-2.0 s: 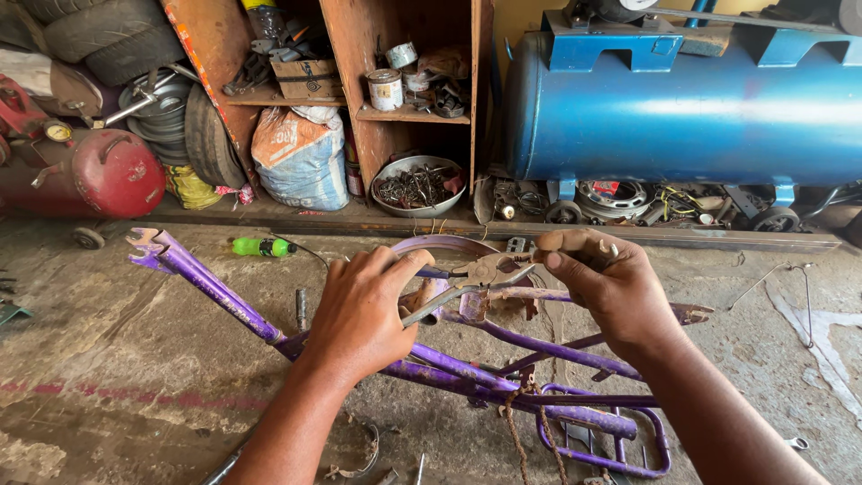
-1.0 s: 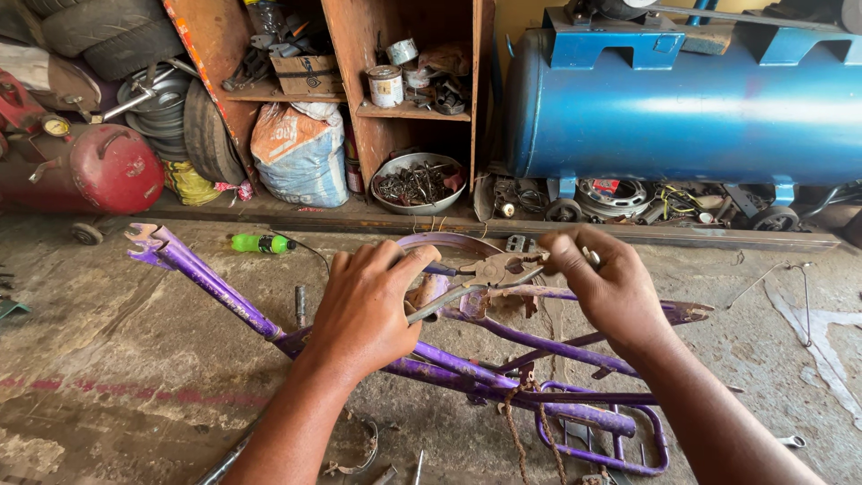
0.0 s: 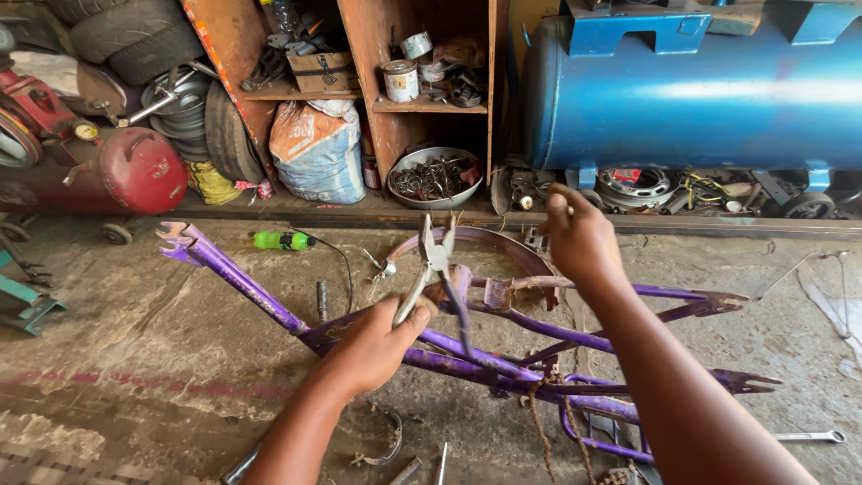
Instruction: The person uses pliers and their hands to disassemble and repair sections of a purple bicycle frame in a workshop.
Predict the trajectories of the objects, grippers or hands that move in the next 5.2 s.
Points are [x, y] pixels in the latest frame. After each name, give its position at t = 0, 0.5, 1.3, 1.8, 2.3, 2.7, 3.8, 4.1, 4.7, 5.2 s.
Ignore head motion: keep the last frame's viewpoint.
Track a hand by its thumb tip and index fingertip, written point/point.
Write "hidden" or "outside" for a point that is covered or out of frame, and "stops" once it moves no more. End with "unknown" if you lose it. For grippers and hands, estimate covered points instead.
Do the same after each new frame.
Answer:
purple bicycle frame: [471, 361] [471, 361] [471, 361] [471, 361] [471, 361] [471, 361] [460, 363] [460, 368] [530, 284] [601, 244]
blue-handled combination pliers: [438, 276] [439, 213] [599, 187] [775, 279] [700, 275] [812, 253] [479, 271] [494, 273] [595, 360] [707, 244]
small metal pin with wire: [567, 209] [501, 234] hidden hidden hidden hidden hidden hidden hidden hidden
left hand: [426, 314]/[426, 317] [460, 240]/[479, 242] [513, 275]/[524, 315] [485, 349]/[479, 340] [512, 351]/[513, 307] [505, 340]/[503, 294] [426, 323]/[401, 279] [441, 321]/[422, 295] [507, 166]/[466, 162] [463, 177]/[427, 159]
right hand: [548, 190]/[550, 185] [480, 253]/[479, 244] [541, 222]/[565, 199] [736, 298]/[756, 297] [678, 299]/[695, 282] [806, 265]/[818, 263] [477, 285]/[488, 272] [491, 291]/[498, 272] [575, 329]/[567, 334] [698, 219]/[686, 198]

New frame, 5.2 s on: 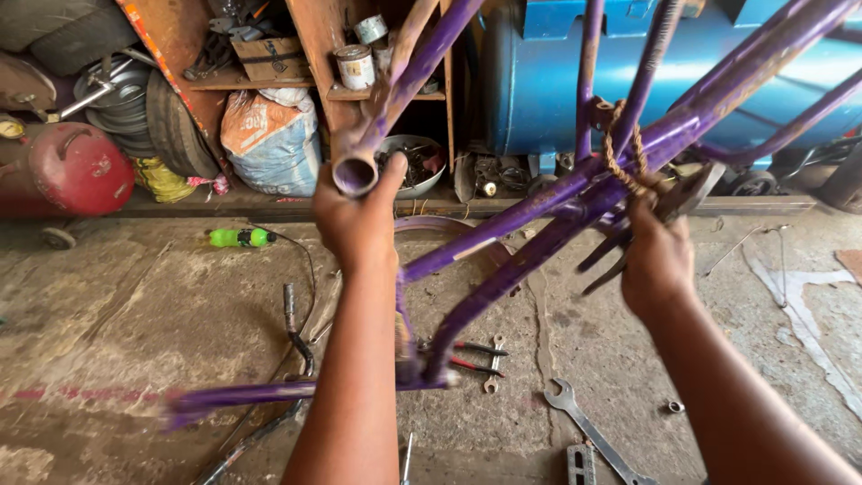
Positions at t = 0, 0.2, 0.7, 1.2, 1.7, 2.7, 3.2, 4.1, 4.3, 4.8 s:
purple bicycle frame: [539, 222] [543, 229] [535, 241] [541, 241] [559, 264] [521, 237] [508, 288] [323, 248] [323, 249] [279, 271]
blue-handled combination pliers: [653, 220] [669, 210] [688, 235] [846, 196] outside hidden hidden [497, 407] [516, 419] [516, 419]
left hand: [402, 159]/[364, 140] [402, 195]/[363, 171] [387, 232]/[366, 217] [384, 229]/[350, 211] [406, 233]/[384, 210] outside [582, 202]/outside outside [192, 175]/outside [66, 290]/outside
right hand: [644, 195]/[633, 174] [678, 175]/[674, 143] [688, 203]/[678, 204] [844, 148]/[822, 143] outside [714, 235]/[680, 215] [356, 330]/[345, 271] [492, 404]/[483, 394] [434, 399]/[434, 380] [355, 386]/[357, 374]

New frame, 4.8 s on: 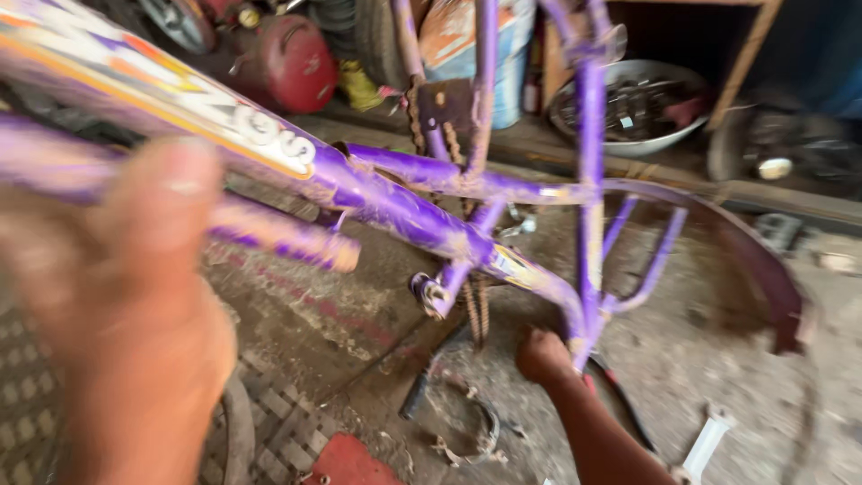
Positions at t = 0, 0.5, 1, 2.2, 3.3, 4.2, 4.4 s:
purple bicycle frame: [465, 222] [449, 209] [480, 193] hidden hidden hidden hidden
small combination wrench: hidden hidden [529, 363] [691, 402] [611, 377] [632, 334] [617, 414]
left hand: [196, 203]/[82, 143] [210, 214]/[116, 174] [342, 175]/[112, 120] unknown
right hand: [517, 359]/[523, 345] [517, 323]/[525, 318] [527, 378]/[534, 382] [762, 389]/[772, 324] [595, 453]/[619, 390] [685, 321]/[692, 281] [650, 409]/[651, 372]

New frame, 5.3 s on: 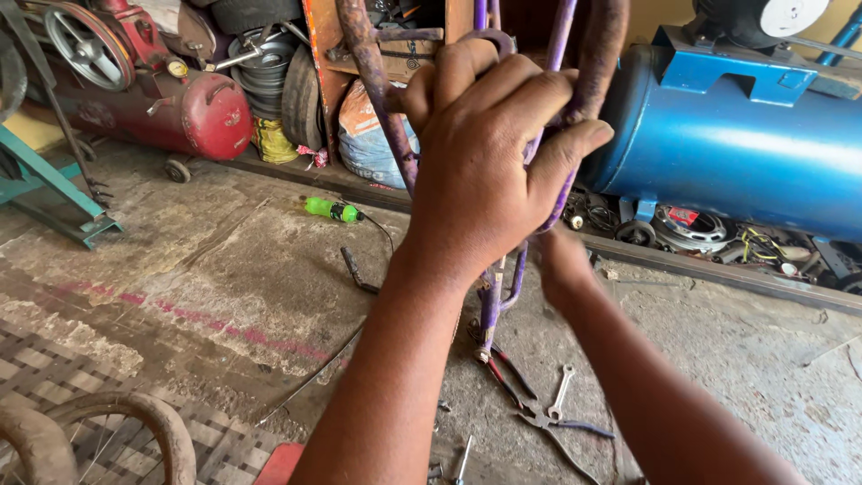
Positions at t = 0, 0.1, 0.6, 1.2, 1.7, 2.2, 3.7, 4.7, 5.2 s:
purple bicycle frame: [505, 249] [505, 250] [499, 245] [488, 248] [492, 248] [501, 251] [569, 202] [593, 243] [617, 296]
red-handled slip-joint pliers: [506, 376] [506, 376] [506, 376] [506, 376] [506, 376] [506, 376] [506, 376] [573, 376] [645, 359]
small combination wrench: [539, 256] [538, 256] [532, 252] [530, 255] [503, 262] [529, 260] [538, 461] stops
left hand: [614, 132]/[570, 100] [615, 133]/[573, 98] [608, 128]/[566, 106] [593, 123]/[552, 103] [591, 123]/[552, 108] [588, 125]/[556, 103] [527, 123]/[494, 123] [657, 158]/[604, 154] [801, 258]/[699, 190]
right hand: [533, 210]/[516, 210] [534, 196]/[526, 193] [503, 256]/[496, 275] [488, 278]/[489, 259] [489, 284]/[490, 274] [500, 268]/[507, 283] [529, 394]/[538, 380] [572, 402]/[571, 408] [684, 401]/[654, 363]

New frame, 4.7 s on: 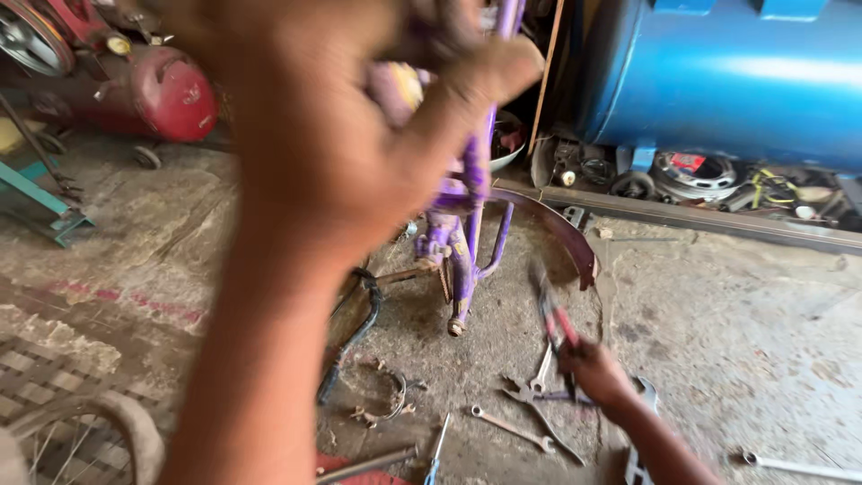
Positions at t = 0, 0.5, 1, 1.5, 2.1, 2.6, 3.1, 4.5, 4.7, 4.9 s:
purple bicycle frame: [455, 202] [488, 284] [553, 259] [437, 190] [438, 188] [424, 185] [574, 298] [501, 263] [480, 263] [453, 253]
red-handled slip-joint pliers: [559, 330] [615, 320] [572, 337] [636, 337] [627, 335] [627, 297] [585, 295] [653, 335] [635, 346] [631, 404]
left hand: [526, 44]/[461, 52] [773, 207]/[606, 93] [800, 185]/[702, 78] outside [796, 151]/[820, 161] [832, 119]/[848, 134] [707, 190]/[706, 124] unknown
right hand: [559, 358]/[558, 363] [661, 369]/[629, 325] [594, 420]/[603, 390] [631, 402]/[615, 353] [642, 416]/[602, 353] [712, 349]/[642, 325] [608, 282]/[534, 268] [692, 417]/[667, 363] [660, 421]/[640, 373] [633, 479]/[616, 422]

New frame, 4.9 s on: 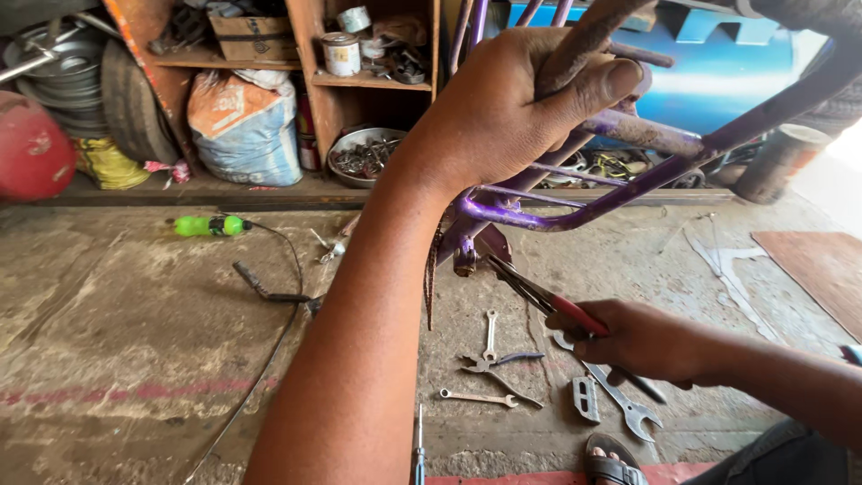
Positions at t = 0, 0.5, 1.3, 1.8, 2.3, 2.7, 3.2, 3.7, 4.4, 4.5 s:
purple bicycle frame: [485, 202] [460, 202] [516, 190] [515, 195] [501, 191] [500, 185] [494, 186] [494, 195] [511, 196] [507, 201]
red-handled slip-joint pliers: [563, 313] [508, 321] [504, 310] [492, 322] [531, 334] [492, 348] [491, 317] [517, 323] [498, 326] [497, 329]
left hand: [638, 93]/[605, 108] [591, 77]/[612, 68] [622, 75]/[550, 71] [625, 113]/[562, 49] [620, 94]/[539, 92] [619, 81]/[543, 77] [605, 69]/[539, 73] [611, 84]/[540, 86] [642, 85]/[561, 92] [637, 82]/[560, 96]
right hand: [577, 355]/[556, 331] [506, 361]/[516, 335] [501, 345]/[514, 312] [480, 355]/[490, 383] [502, 365]/[491, 354] [477, 378]/[478, 394] [480, 353]/[479, 384] [497, 351]/[489, 381] [486, 356]/[495, 384] [489, 355]/[490, 373]

